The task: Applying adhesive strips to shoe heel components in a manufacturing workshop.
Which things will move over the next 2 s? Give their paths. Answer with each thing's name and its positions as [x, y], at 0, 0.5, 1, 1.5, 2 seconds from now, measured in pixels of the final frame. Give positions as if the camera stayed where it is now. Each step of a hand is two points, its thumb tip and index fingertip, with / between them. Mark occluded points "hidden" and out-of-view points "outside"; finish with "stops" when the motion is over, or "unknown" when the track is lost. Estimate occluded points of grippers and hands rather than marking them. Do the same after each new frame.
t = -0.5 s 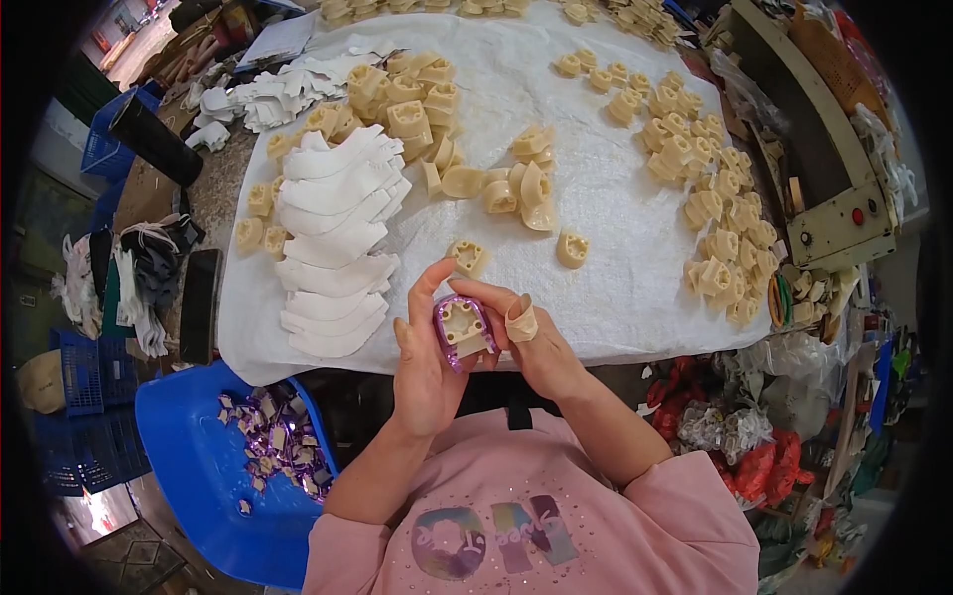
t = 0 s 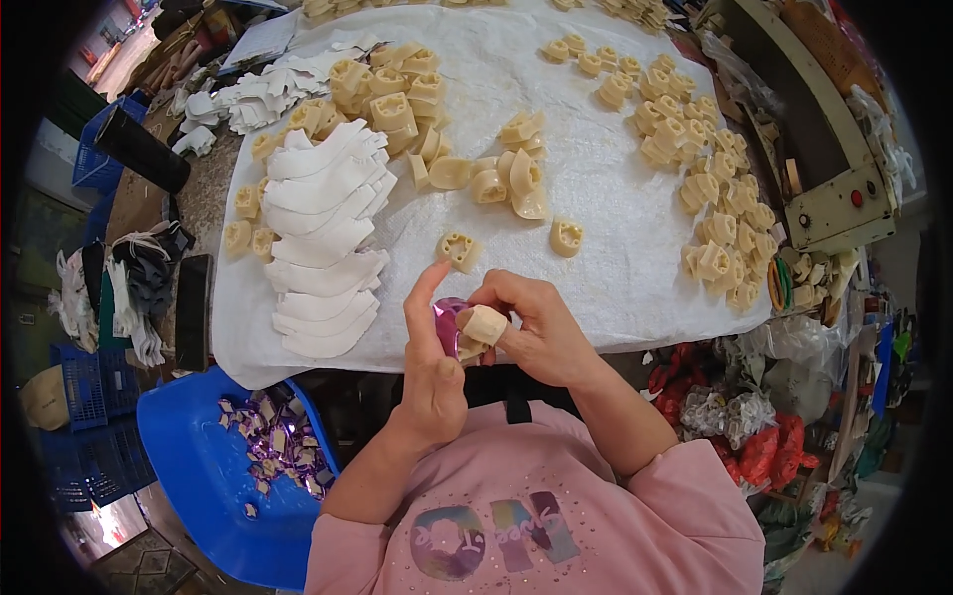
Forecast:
left hand: [447, 362]/[429, 261] [441, 349]/[417, 267] [489, 345]/[453, 286] [467, 355]/[463, 310] [495, 341]/[462, 325]
right hand: [471, 315]/[472, 316] [488, 325]/[472, 304] [490, 328]/[480, 298] [481, 315]/[483, 318] [492, 303]/[474, 307]

